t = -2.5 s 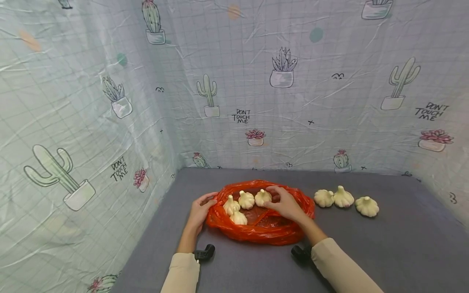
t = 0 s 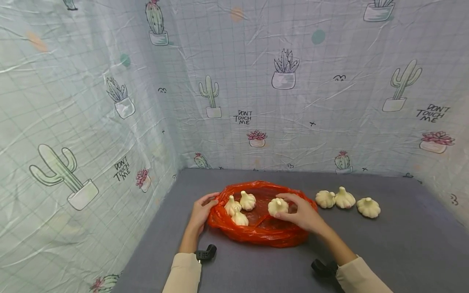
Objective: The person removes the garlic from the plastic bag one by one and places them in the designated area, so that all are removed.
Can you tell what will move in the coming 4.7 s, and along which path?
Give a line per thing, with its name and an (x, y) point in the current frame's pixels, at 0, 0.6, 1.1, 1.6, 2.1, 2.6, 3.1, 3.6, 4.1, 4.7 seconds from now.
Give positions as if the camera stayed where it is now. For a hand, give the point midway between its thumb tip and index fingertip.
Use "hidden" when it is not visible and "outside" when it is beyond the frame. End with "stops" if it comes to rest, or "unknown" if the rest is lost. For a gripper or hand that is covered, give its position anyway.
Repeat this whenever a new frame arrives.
white garlic bulb: (278, 208) (296, 207) (307, 210) (317, 210) (324, 210) (329, 209) (331, 212) stops
right hand: (274, 207) (294, 206) (305, 208) (315, 208) (321, 206) (327, 208) (330, 211) stops

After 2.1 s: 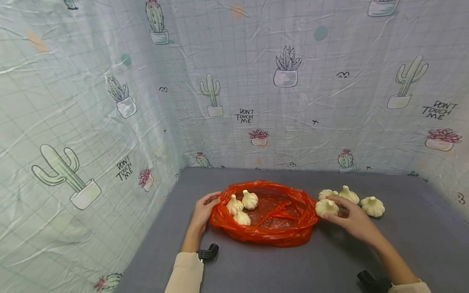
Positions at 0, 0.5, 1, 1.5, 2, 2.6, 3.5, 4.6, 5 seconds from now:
right hand: (324, 206) (330, 207) (333, 210) (333, 212) (334, 213) (333, 212) (331, 200) (259, 201) (254, 201)

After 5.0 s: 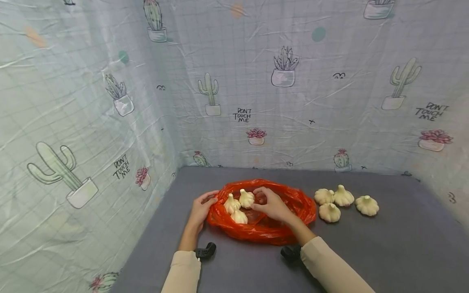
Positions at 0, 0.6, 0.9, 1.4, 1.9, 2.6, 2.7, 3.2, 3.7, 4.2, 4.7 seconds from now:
white garlic bulb: (247, 199) (247, 199) (246, 199) (246, 199) (248, 200) (252, 202) (254, 202) (258, 203) (263, 204) (271, 205) (283, 205)
right hand: (251, 200) (247, 199) (246, 199) (244, 200) (245, 201) (250, 202) (251, 203) (256, 203) (261, 204) (270, 205) (282, 205)

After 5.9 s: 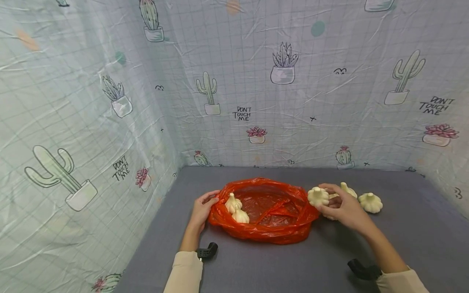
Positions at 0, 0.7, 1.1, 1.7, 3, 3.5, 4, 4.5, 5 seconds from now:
white garlic bulb: (318, 197) (337, 191) (345, 191) (350, 198) (351, 207) (351, 210) stops
right hand: (318, 197) (336, 191) (345, 190) (349, 197) (353, 207) (353, 209) (353, 209) (353, 210) (350, 197)

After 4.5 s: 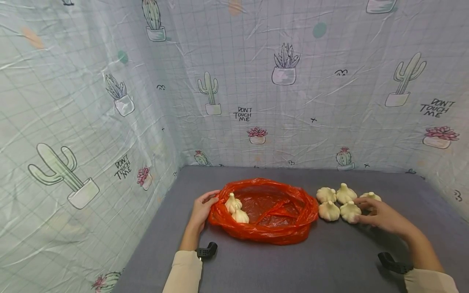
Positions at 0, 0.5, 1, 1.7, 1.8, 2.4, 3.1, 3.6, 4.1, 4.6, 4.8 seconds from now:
white garlic bulb: (240, 216) (240, 216) (240, 216) (240, 216) (240, 216) (240, 216) (240, 216) (242, 216) (245, 213) (250, 210) (253, 209)
right hand: (353, 211) (350, 198) (306, 205) (255, 209) (252, 208) (243, 212) (240, 217) (241, 217) (243, 214) (248, 212) (251, 211)

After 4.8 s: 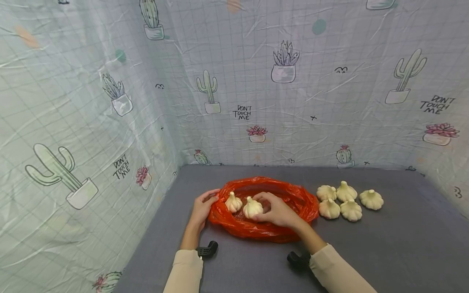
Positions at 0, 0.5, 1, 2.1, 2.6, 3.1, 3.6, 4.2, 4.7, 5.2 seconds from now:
white garlic bulb: (253, 208) (261, 207) (275, 204) (305, 202) (313, 197) (326, 190) (347, 184) (372, 188) (376, 196) (374, 201)
right hand: (251, 210) (259, 208) (273, 207) (305, 202) (314, 198) (330, 190) (350, 183) (373, 187) (378, 194) (377, 200)

